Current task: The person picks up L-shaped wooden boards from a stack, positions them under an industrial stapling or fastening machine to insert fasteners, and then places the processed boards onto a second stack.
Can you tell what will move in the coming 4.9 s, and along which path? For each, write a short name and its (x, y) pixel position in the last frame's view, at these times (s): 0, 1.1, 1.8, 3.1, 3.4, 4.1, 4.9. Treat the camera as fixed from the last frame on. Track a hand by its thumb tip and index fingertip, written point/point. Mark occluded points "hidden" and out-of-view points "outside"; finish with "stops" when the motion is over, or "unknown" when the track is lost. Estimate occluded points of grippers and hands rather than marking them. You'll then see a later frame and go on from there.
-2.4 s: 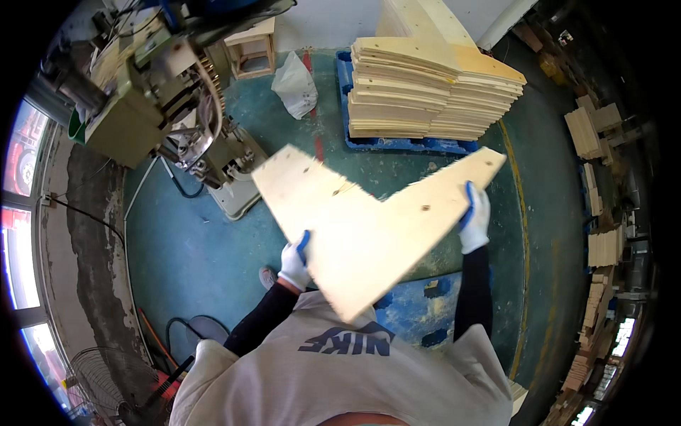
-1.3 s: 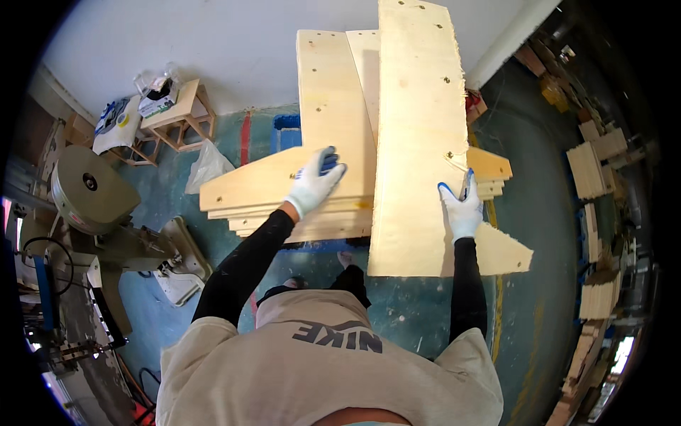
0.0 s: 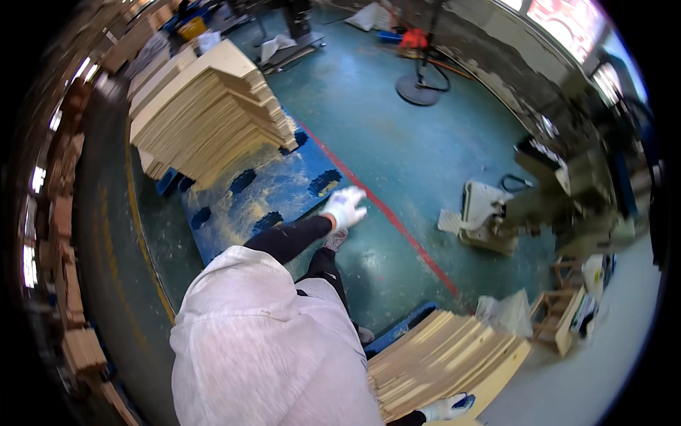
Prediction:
L-shaped plywood board: (208, 66) (211, 60) (233, 113) (376, 62) (407, 74) (469, 55) (473, 60)
left hand: (366, 209)/(364, 194) (277, 143)/(241, 135) (297, 197)/(287, 199) (347, 43)/(349, 37) (358, 58)/(359, 56) (449, 80)/(456, 83) (469, 94)/(484, 95)
right hand: (459, 394)/(469, 398) (293, 103)/(290, 111) (265, 117)/(266, 112) (438, 211)/(437, 226) (463, 203)/(457, 192) (388, 248)/(400, 255) (382, 253)/(393, 256)

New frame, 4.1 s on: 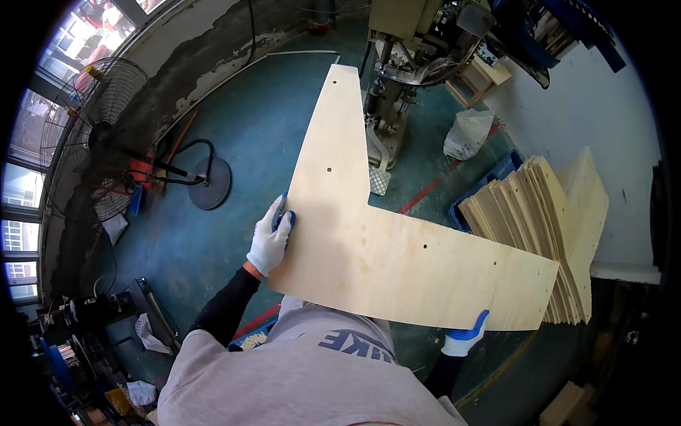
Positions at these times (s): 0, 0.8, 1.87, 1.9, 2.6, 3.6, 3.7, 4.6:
L-shaped plywood board: (367, 250) (385, 241) (400, 191) (402, 183) (404, 159) (334, 121) (338, 112) (338, 102)
left hand: (290, 213)/(285, 195) (319, 188)/(320, 161) (331, 129)/(331, 111) (333, 120)/(333, 102) (328, 136)/(328, 117) (250, 102)/(251, 92) (255, 91)/(256, 79) (275, 80)/(273, 68)
right hand: (487, 313)/(482, 295) (486, 315)/(479, 299) (497, 272)/(491, 256) (498, 264)/(491, 250) (501, 246)/(493, 233) (453, 186)/(445, 174) (453, 184)/(445, 173) (456, 178)/(450, 169)

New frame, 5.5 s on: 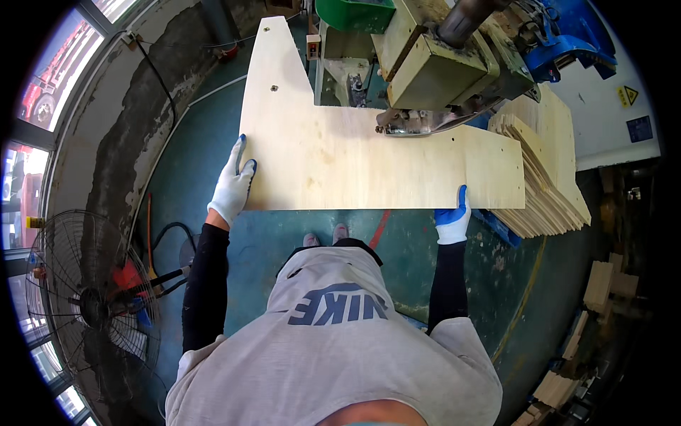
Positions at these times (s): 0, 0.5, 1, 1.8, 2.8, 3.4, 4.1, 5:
L-shaped plywood board: (335, 160) (282, 179) (274, 169) (270, 165) (233, 172) (231, 174) (229, 181) (207, 182)
left hand: (253, 162)/(242, 138) (185, 185)/(173, 168) (180, 177)/(168, 162) (171, 172)/(165, 163) (128, 182)/(129, 178) (128, 182)/(130, 178) (129, 183)/(131, 190) (111, 196)/(115, 208)
right hand: (467, 188)/(455, 177) (439, 194)/(431, 184) (420, 185)/(412, 179) (462, 191)/(447, 180) (413, 185)/(410, 175) (411, 193)/(408, 183) (410, 191)/(409, 179) (383, 172)/(378, 162)

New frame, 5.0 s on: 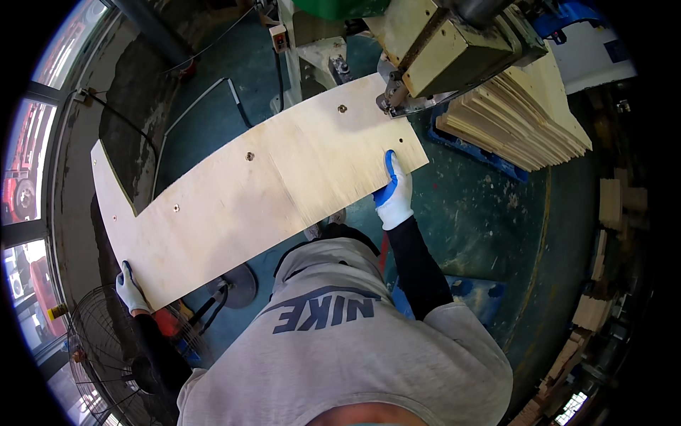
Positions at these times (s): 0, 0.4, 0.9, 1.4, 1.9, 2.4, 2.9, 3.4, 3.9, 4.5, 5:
L-shaped plywood board: (218, 218) (218, 218) (213, 214) (209, 203) (210, 201) (211, 243) (428, 225) (533, 184) (558, 106) (530, 74) (533, 78)
left hand: (123, 264)/(131, 273) (123, 262)/(131, 273) (122, 266)/(129, 272) (124, 254)/(132, 264) (121, 254)/(129, 263) (105, 281)/(113, 290) (297, 240)/(289, 249) (496, 171)/(488, 163) (534, 81)/(530, 74) (513, 59)/(502, 51) (521, 68)/(505, 54)
right hand: (395, 153)/(386, 143) (391, 155)/(383, 149) (379, 160)/(371, 158) (368, 140)/(361, 146) (368, 140)/(363, 150) (380, 200)/(371, 186) (516, 207)/(517, 194) (542, 188)/(544, 176) (560, 112)/(558, 102) (553, 86)/(556, 83) (551, 94)/(557, 94)

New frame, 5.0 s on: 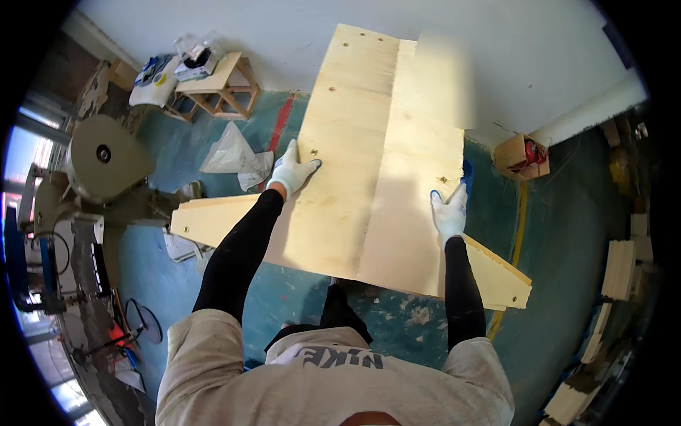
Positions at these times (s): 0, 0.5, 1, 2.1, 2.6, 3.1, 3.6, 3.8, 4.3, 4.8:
L-shaped plywood board: (417, 181) (131, 310) stops
L-shaped plywood board: (338, 181) (123, 266) stops
L-shaped plywood board: hidden outside outside outside outside outside outside outside (152, 329) (102, 348)
left hand: (319, 163)/(294, 141) (219, 339)/(206, 333) outside (204, 424)/outside outside outside (192, 418)/(189, 412) (169, 403)/(164, 394) (129, 366)/(125, 351) (112, 330)/(107, 319)
right hand: (436, 193)/(466, 184) (334, 214)/(341, 195) (222, 352)/(220, 347) outside outside outside (172, 381)/(159, 376) (224, 363)/(210, 337) (172, 329)/(184, 312) (159, 355)/(160, 336)

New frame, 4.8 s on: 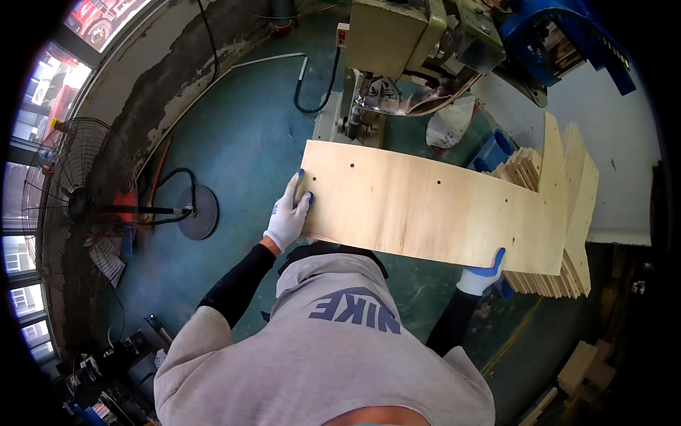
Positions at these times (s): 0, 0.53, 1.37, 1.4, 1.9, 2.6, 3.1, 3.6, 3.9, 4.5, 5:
L-shaped plywood board: (447, 218) (433, 180) (431, 179) (434, 176) (454, 182) (452, 177) (461, 162) (459, 164) (460, 164) (380, 192) (379, 154)
left hand: (310, 195)/(301, 171) (302, 132)/(298, 112) (291, 140)/(293, 130) (291, 138)/(292, 129) (326, 131)/(327, 126) (316, 134)/(316, 155) (331, 108)/(332, 130) (333, 112)/(332, 130) (336, 105)/(334, 128) (225, 147)/(232, 145) (245, 99)/(242, 84)
right hand: (504, 251)/(499, 232) (487, 224)/(482, 210) (488, 230)/(482, 213) (488, 229)/(482, 213) (506, 238)/(501, 223) (504, 231)/(497, 216) (511, 216)/(502, 202) (506, 219)/(501, 206) (507, 220)/(501, 206) (431, 236)/(424, 218) (429, 199)/(423, 185)

